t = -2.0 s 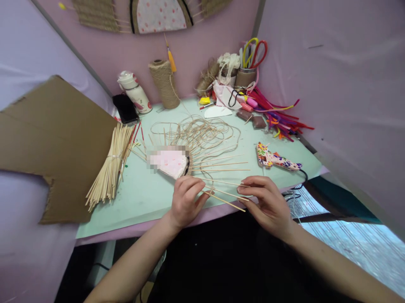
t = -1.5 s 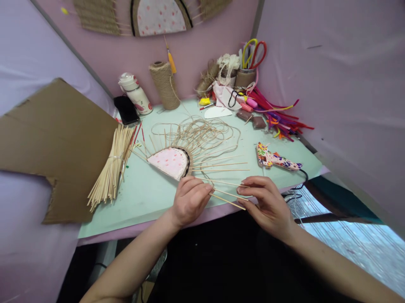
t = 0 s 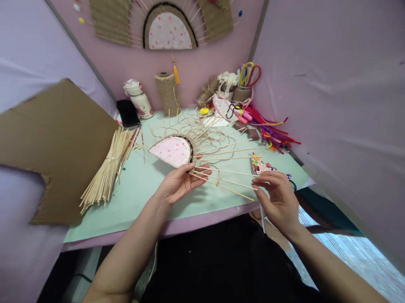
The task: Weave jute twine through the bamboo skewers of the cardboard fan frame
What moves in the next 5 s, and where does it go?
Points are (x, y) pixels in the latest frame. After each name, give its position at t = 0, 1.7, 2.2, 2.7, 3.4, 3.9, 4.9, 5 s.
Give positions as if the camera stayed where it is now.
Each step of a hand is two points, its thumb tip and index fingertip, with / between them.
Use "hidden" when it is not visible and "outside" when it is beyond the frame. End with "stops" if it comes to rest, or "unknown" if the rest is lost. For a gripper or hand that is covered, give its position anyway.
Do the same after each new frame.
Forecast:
cardboard fan frame with bamboo skewers: (179, 151) (148, 186) (138, 130) (157, 135) (157, 135) (158, 143) (169, 129) (170, 134)
floral hot glue gun: (263, 167) (263, 167) (263, 167) (263, 166) (263, 165) (217, 171) (250, 175) (231, 179)
left hand: (194, 165)/(203, 161) (162, 214)/(175, 217) (158, 150)/(167, 144) (176, 150)/(183, 144) (173, 149)/(179, 142) (173, 156)/(179, 151) (164, 136)/(172, 131) (169, 140)/(176, 133)

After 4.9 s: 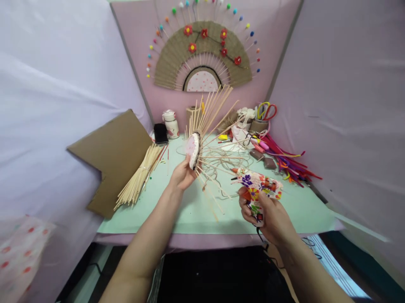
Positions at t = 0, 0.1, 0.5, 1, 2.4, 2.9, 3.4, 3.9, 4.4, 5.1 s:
cardboard fan frame with bamboo skewers: (196, 150) (195, 153) (192, 157) stops
floral hot glue gun: (256, 186) (245, 188) (212, 202) (208, 200) (197, 209) (196, 210) (235, 199) (259, 192) (242, 191) (242, 191)
left hand: (190, 155)/(197, 152) (194, 158)/(200, 154) (198, 167)/(199, 155) (196, 168)/(197, 156) (199, 168)/(200, 159) (198, 168)/(201, 160) (194, 166)/(196, 160) (192, 160)/(192, 158) (193, 160)/(191, 159) (193, 160)/(188, 160)
right hand: (255, 190)/(240, 194) (245, 192)/(231, 197) (215, 205)/(207, 214) (210, 204)/(202, 214) (208, 208)/(204, 219) (207, 209)/(205, 222) unknown

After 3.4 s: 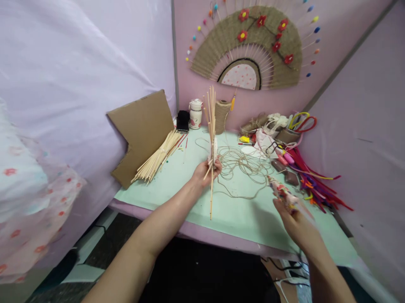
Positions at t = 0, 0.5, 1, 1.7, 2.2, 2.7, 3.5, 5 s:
floral hot glue gun: (261, 204) (282, 204) (283, 198) stops
loose jute twine: (242, 168) (242, 168) (247, 166) (248, 165) (248, 166) (249, 165) (249, 165) (251, 169)
left hand: (215, 159)/(218, 154) (215, 153)/(214, 151) (217, 154)/(214, 152) (218, 153)/(211, 153) (217, 153)/(209, 152) (219, 153)/(210, 152) (219, 153)/(211, 152) (215, 152)/(206, 151)

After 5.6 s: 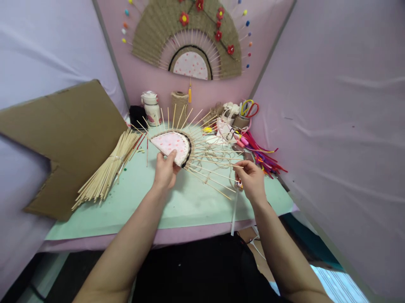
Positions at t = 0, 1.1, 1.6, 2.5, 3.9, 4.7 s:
cardboard fan frame with bamboo skewers: (176, 146) (170, 142) (174, 150) (178, 154) stops
loose jute twine: (214, 159) (217, 157) (217, 156) (217, 152) (221, 152) (222, 152)
left hand: (177, 149)/(170, 149) (184, 152)/(177, 145) (190, 158)/(182, 153) (193, 161)/(187, 157) stops
right hand: (233, 165)/(236, 167) (238, 169)/(237, 164) (226, 158)/(228, 158) (227, 157)/(230, 155) (234, 160)/(237, 159) (234, 161)/(241, 156)

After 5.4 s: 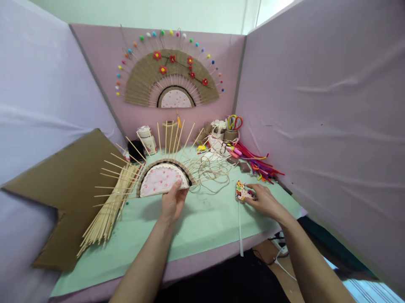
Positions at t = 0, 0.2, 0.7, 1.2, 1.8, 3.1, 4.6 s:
cardboard fan frame with bamboo skewers: (163, 175) (162, 175) (160, 177) (168, 178) (173, 180) (172, 179) (160, 178)
floral hot glue gun: (246, 193) (246, 194) (255, 175) (239, 181) (232, 179) (246, 176) (240, 190)
left hand: (181, 180)/(175, 174) (179, 179)/(174, 177) (181, 180)/(173, 175) (189, 184)/(181, 178) (194, 187)/(185, 180) (192, 186)/(184, 180) (177, 179)/(171, 176)
right hand: (246, 197)/(246, 186) (248, 201)/(247, 187) (253, 183)/(252, 186) (235, 187)/(241, 197) (227, 185)/(230, 191) (241, 181)/(236, 185) (243, 194)/(242, 186)

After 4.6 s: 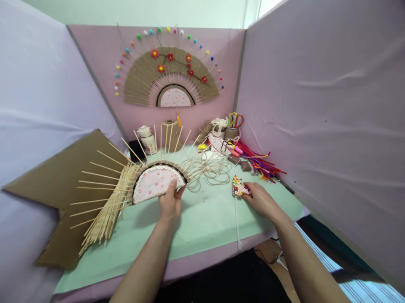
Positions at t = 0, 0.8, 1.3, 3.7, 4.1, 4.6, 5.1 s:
cardboard fan frame with bamboo skewers: (158, 178) (175, 175) (159, 167) (129, 197) (132, 189) (151, 167) (168, 173)
loose jute twine: (212, 171) (213, 172) (205, 173) hidden (198, 168) (200, 163) (207, 173)
spool of jute twine: (170, 136) (170, 136) (170, 136) hidden (184, 135) stops
left hand: (176, 179)/(170, 175) (187, 184)/(183, 178) (171, 177)/(166, 169) (158, 190)/(155, 189) (157, 185)/(154, 185) (169, 175)/(164, 171) (181, 183)/(180, 177)
right hand: (244, 193)/(242, 185) (233, 165)/(230, 170) (212, 180)/(208, 176) unknown

